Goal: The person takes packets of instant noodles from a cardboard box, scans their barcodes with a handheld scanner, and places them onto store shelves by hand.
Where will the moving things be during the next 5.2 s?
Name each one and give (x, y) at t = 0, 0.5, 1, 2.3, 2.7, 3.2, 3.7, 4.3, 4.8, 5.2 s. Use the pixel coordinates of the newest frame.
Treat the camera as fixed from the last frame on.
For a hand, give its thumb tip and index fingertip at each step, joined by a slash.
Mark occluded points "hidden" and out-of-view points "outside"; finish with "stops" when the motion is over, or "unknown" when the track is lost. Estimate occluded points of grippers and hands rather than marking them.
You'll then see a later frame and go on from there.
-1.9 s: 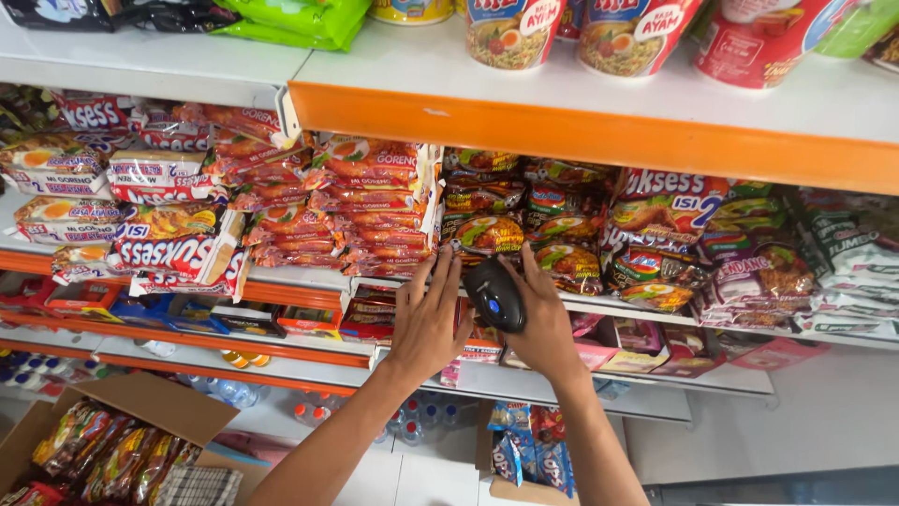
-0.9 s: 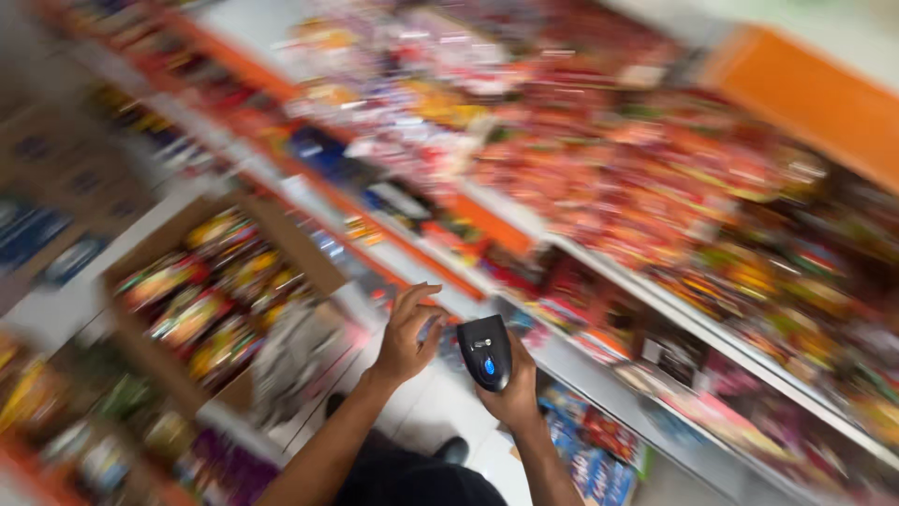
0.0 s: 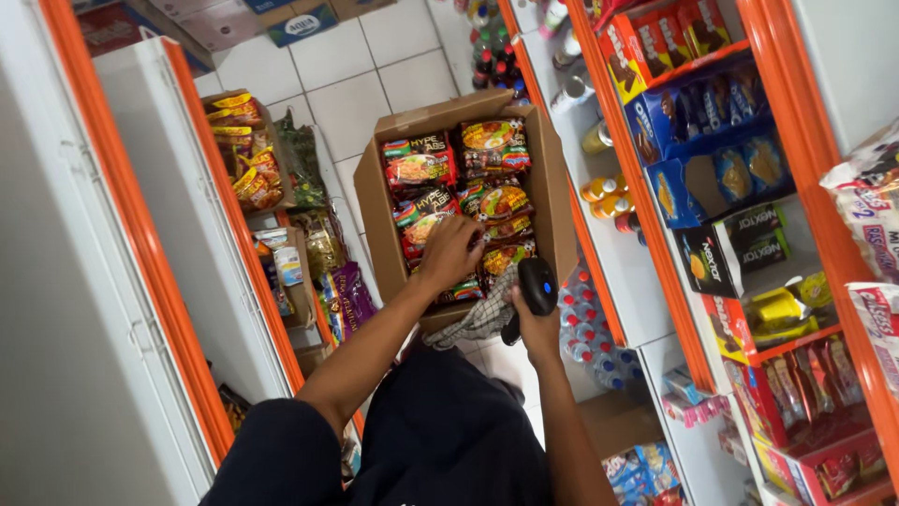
black handheld barcode scanner: (537, 287) (536, 291) (562, 287) outside outside outside outside outside outside outside
dark Indomie noodle packet: (499, 201) (505, 209) (523, 219) outside outside outside outside outside outside outside
left hand: (480, 245)/(479, 228) (486, 222)/(495, 193) (500, 235)/(496, 213) outside/(779, 495) outside outside outside outside outside outside
right hand: (515, 291)/(519, 280) (513, 293)/(518, 285) (542, 280)/(542, 270) outside outside outside outside outside outside outside

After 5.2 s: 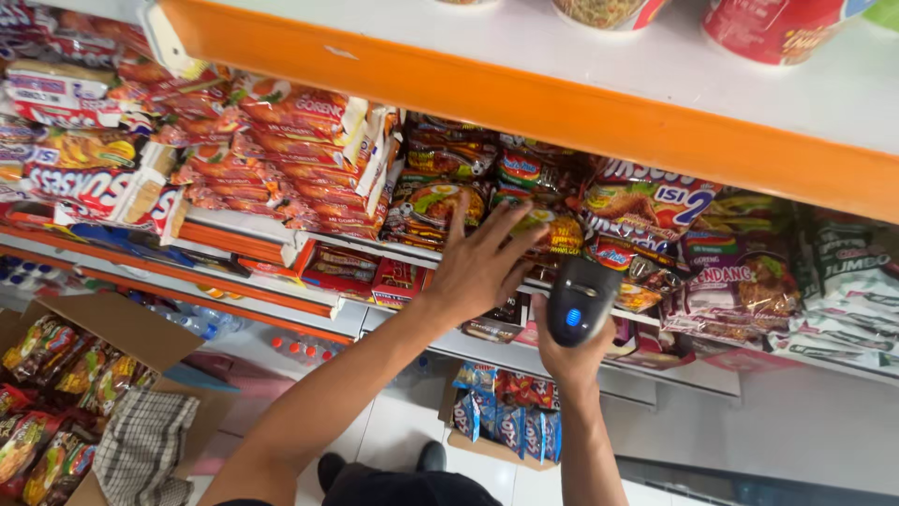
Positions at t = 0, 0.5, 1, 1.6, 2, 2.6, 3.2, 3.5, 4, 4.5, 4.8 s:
black handheld barcode scanner: (580, 301) (564, 281) (550, 309) (294, 357) (179, 394) (161, 403) (223, 330) (252, 327) (236, 309) (249, 314) (246, 350)
dark Indomie noodle packet: (59, 468) (59, 468) (59, 468) (59, 468) (59, 468) (48, 441) (122, 345) (143, 355) (125, 362) (132, 365) (135, 344)
left hand: (523, 268)/(541, 226) (507, 245)/(511, 222) (468, 279)/(473, 242) (238, 384)/(231, 365) (96, 466)/(82, 455) (105, 454)/(56, 421) (117, 362)/(148, 340) (143, 365)/(161, 337) (118, 355)/(129, 342) (124, 353)/(119, 360) (124, 346)/(122, 352)
right hand: (537, 298)/(563, 290) (524, 286)/(553, 281) (511, 305)/(537, 293) (272, 383)/(271, 362) (162, 415)/(168, 402) (141, 418)/(148, 421) (186, 355)/(210, 327) (216, 351)/(236, 325) (204, 334)/(214, 312) (216, 335)/(228, 317) (215, 366)/(227, 362)

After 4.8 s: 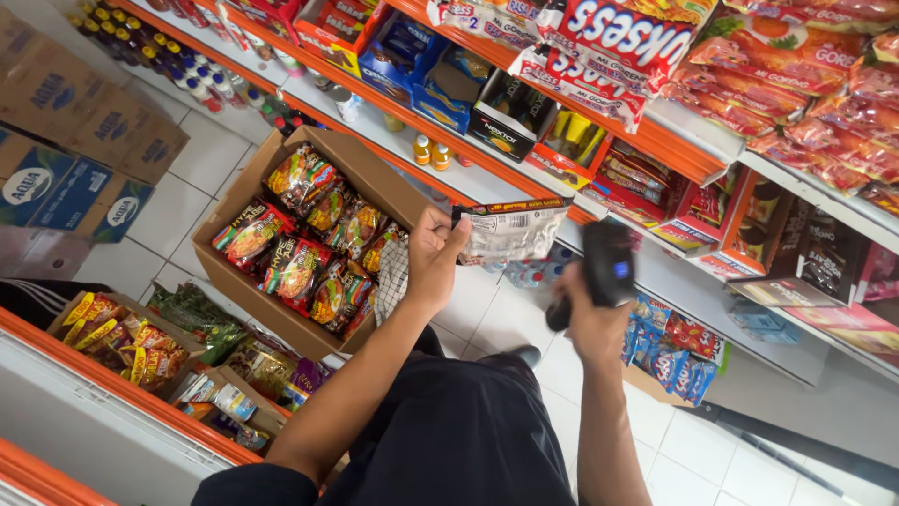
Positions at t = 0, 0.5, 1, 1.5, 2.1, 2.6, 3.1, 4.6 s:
black handheld barcode scanner: (607, 263) (549, 287) (616, 244) (667, 273) (715, 345) (895, 301) outside (618, 260)
dark Indomie noodle packet: (510, 231) (521, 236) (557, 273) (574, 238) (683, 250) outside outside hidden
left hand: (464, 225)/(455, 229) (477, 231)/(466, 236) (514, 312)/(495, 316) (535, 261)/(535, 211) (626, 274)/(644, 226) (878, 249)/outside (841, 201)/(881, 160) (562, 246)/(564, 240)
right hand: (567, 269)/(571, 268) (517, 304)/(520, 302) (621, 254)/(597, 235) (612, 268)/(641, 245) (686, 317)/(732, 312) (884, 280)/outside outside (606, 273)/(619, 251)

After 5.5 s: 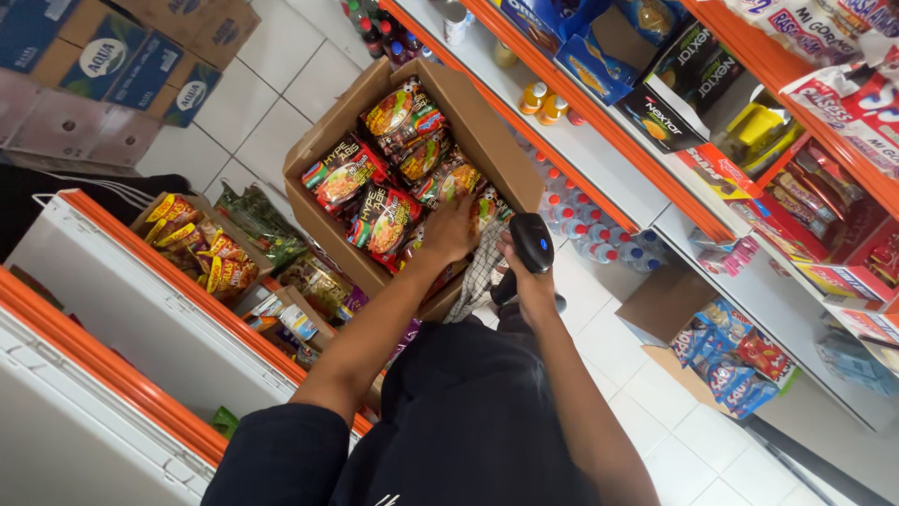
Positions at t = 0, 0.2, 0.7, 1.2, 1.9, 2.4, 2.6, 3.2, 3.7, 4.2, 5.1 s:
black handheld barcode scanner: (530, 243) (533, 242) (535, 238) (649, 244) (769, 292) (668, 288) (653, 283) (736, 308) (822, 322) outside outside
dark Indomie noodle packet: (449, 183) (454, 178) (479, 180) (586, 233) (702, 239) (712, 197) (718, 196) (715, 220) (817, 333) outside outside
left hand: (476, 238)/(468, 197) (480, 222)/(467, 202) (466, 189)/(458, 173) (512, 195)/(550, 218) (631, 223)/(628, 219) (649, 191)/(651, 179) (655, 189)/(657, 179) (656, 225)/(657, 212) (739, 357)/(798, 338) outside outside
right hand: (507, 249)/(515, 229) (509, 249)/(516, 229) (510, 244)/(517, 228) (606, 242)/(631, 222) (703, 280)/(746, 269) (631, 292)/(632, 293) (618, 288)/(614, 294) (693, 290)/(735, 274) (789, 334)/(786, 289) outside outside

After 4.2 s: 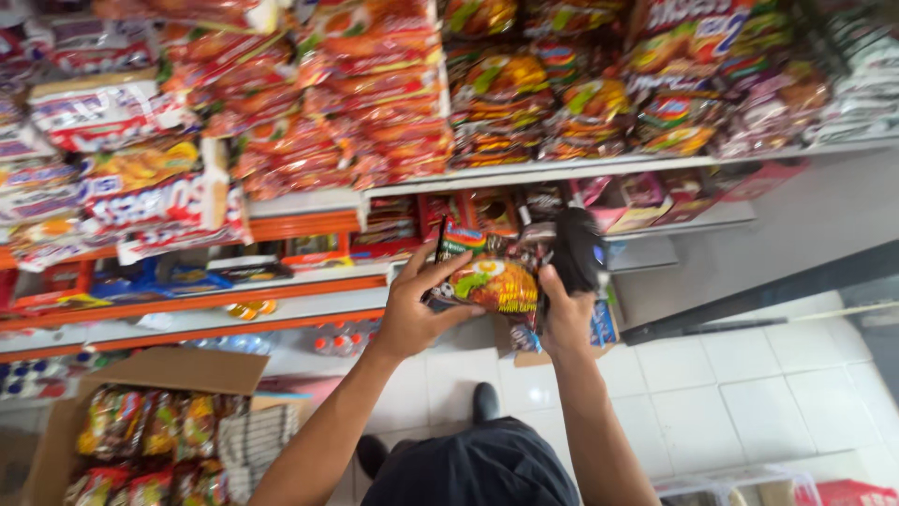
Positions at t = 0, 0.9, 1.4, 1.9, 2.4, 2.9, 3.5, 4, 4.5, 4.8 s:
black handheld barcode scanner: (579, 252) (672, 126) (648, 142) (625, 143) (609, 155) (551, 247) (336, 383) (317, 398) (322, 388) (313, 354)
dark Indomie noodle packet: (489, 274) (626, 109) (651, 79) (648, 77) (638, 78) stops
dark Indomie noodle packet: (194, 424) (194, 424) (194, 424) (194, 424) (194, 424) (194, 424) (194, 424) (240, 412) (189, 416) (210, 399)
left hand: (481, 316)/(467, 253) (598, 152)/(590, 98) (604, 127)/(598, 94) (585, 135)/(601, 101) (572, 169)/(568, 119) (486, 272)/(494, 264) (285, 429)/(285, 424) (293, 414)/(242, 395) (250, 415)/(170, 398) (242, 429)/(180, 395)
right hand: (545, 270)/(562, 239) (655, 148)/(677, 114) (641, 146)/(674, 101) (623, 157)/(652, 105) (608, 168)/(626, 119) (530, 248)/(533, 220) (327, 410)/(321, 396) (305, 421)/(305, 407) (303, 407)/(307, 395) (290, 384)/(299, 355)

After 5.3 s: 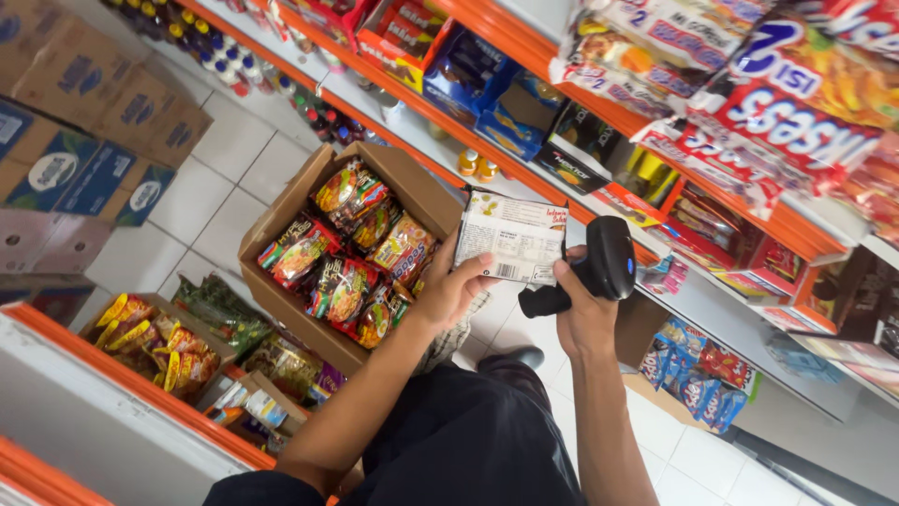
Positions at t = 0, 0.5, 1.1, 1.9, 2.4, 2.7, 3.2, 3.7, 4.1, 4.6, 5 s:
black handheld barcode scanner: (608, 257) (654, 274) (570, 301) (747, 312) (774, 350) (810, 368) outside outside outside outside outside
dark Indomie noodle packet: (511, 238) (547, 218) (570, 203) (653, 278) (680, 304) (708, 317) outside outside outside outside outside
left hand: (485, 258)/(489, 219) (508, 230)/(523, 198) (526, 213)/(544, 184) (610, 307)/(627, 245) (627, 293)/(647, 246) (668, 265)/(672, 282) outside outside outside outside outside
right hand: (558, 267)/(577, 251) (609, 275)/(617, 268) (537, 316)/(541, 315) (674, 309)/(732, 277) (709, 333)/(770, 314) (741, 336)/(784, 337) outside outside outside outside outside

